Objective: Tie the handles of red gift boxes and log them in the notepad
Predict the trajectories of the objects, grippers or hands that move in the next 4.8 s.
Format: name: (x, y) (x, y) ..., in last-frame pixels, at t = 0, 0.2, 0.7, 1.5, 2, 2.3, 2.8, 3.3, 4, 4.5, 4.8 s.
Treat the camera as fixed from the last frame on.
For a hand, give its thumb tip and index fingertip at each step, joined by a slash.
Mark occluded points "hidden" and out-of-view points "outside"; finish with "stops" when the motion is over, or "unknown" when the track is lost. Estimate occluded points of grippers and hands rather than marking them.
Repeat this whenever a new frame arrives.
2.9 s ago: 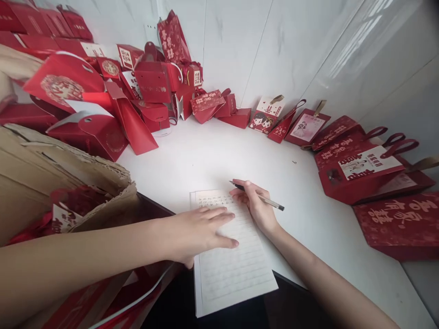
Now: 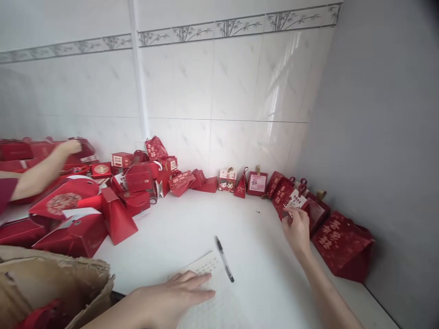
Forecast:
red gift box with wedding couple card and window: (295, 205) (294, 211) (283, 199) (206, 256) stops
right hand: (286, 217)/(283, 210) (301, 216)/(297, 209) (290, 213)/(291, 207) (223, 232)/(224, 223) (214, 230)/(215, 227) (216, 226)/(216, 225) (214, 229)/(220, 235) (216, 230)/(222, 236) (215, 230)/(220, 236) (216, 231)/(219, 235) (215, 233)/(218, 233)

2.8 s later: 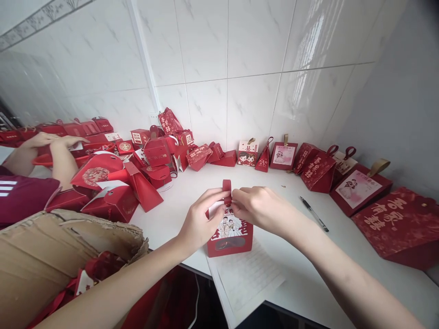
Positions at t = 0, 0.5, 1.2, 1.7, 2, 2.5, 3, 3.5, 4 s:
red gift box with wedding couple card and window: (230, 228) (232, 229) (230, 230) (231, 229) (232, 229) (221, 204) (199, 231) (183, 246) (194, 245)
left hand: (222, 204)/(232, 192) (223, 204)/(232, 193) (223, 205)/(232, 191) (223, 203)/(232, 193) (217, 218)/(212, 178) (190, 191)/(194, 191) (170, 217)/(164, 228) (152, 229)/(155, 231) (163, 227)/(166, 233)
right hand: (236, 201)/(243, 208) (238, 202)/(244, 209) (237, 202)/(242, 209) (238, 203)/(242, 208) (237, 205)/(241, 205) (271, 180)/(285, 189) (242, 234)/(256, 237) (251, 237)/(242, 179) unknown

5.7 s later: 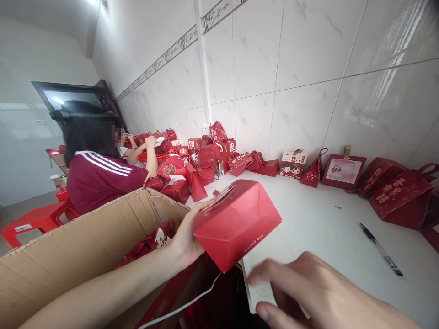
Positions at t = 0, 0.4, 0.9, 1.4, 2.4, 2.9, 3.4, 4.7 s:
red gift box with wedding couple card and window: (237, 222) (249, 246) (262, 273) (264, 275) (274, 277) (274, 273) (284, 277) (273, 213)
left hand: (212, 203)/(219, 206) (226, 226)/(227, 213) (241, 259)/(247, 239) (242, 263)/(249, 243) (261, 226)/(255, 235) (273, 211)/(264, 190) (272, 215)/(276, 192) (240, 190)/(242, 193)
right hand: (264, 300)/(255, 301) (263, 224)/(261, 194) (267, 217)/(270, 229) (266, 222)/(268, 233) (273, 222)/(271, 231) (275, 220)/(274, 227) (279, 219)/(273, 222) (284, 212)/(295, 185)

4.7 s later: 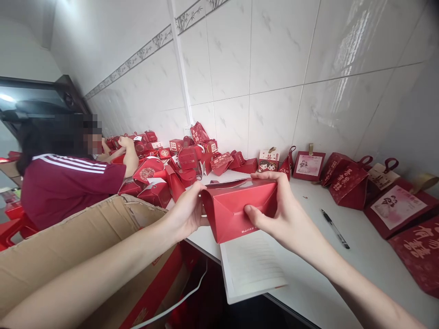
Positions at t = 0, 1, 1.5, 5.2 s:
red gift box with wedding couple card and window: (240, 208) (246, 242) (249, 249) hidden
left hand: (212, 190)/(214, 193) (223, 241)/(225, 205) (234, 206)/(237, 197) unknown
right hand: (247, 206)/(257, 181) (254, 192)/(251, 195) (252, 203)/(250, 206) (334, 219)/(348, 224)

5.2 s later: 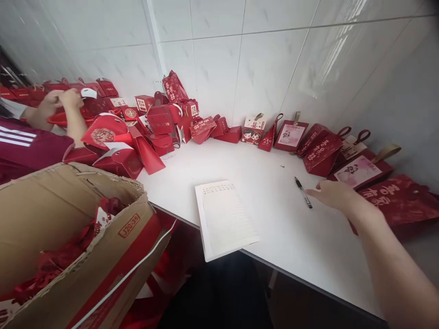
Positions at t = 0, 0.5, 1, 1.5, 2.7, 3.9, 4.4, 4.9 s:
white lined notepad: (225, 218) (224, 219) (221, 227) (221, 232) (221, 232) (216, 211) (213, 224) (213, 224)
black and clear pen: (303, 193) (274, 181) (244, 176) (243, 178) (229, 177) (246, 196) stops
red floral gift box with gold characters: (398, 203) (398, 203) (398, 203) (398, 203) (398, 203) (398, 203) (340, 186) (278, 169)
right hand: (305, 185)/(314, 188) (269, 179)/(265, 178) (240, 172)/(239, 179) (231, 179)/(239, 186) (231, 187)/(238, 193) (298, 165)/(289, 158) unknown

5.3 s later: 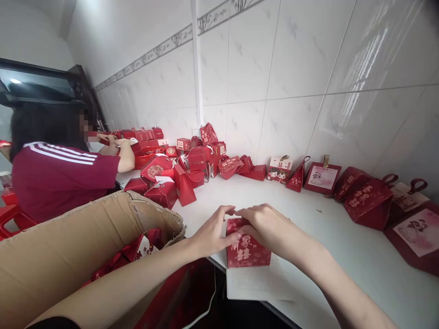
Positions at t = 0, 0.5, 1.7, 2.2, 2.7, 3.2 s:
left hand: (240, 234)/(235, 210) (250, 222)/(250, 214) (244, 219)/(240, 199) (244, 223)/(236, 222) (242, 218)/(250, 218) (243, 221)/(255, 209)
right hand: (249, 222)/(245, 226) (271, 213)/(266, 217) (257, 200)/(249, 204) (258, 208)/(254, 213) (258, 217)/(267, 227) (258, 219)/(261, 231)

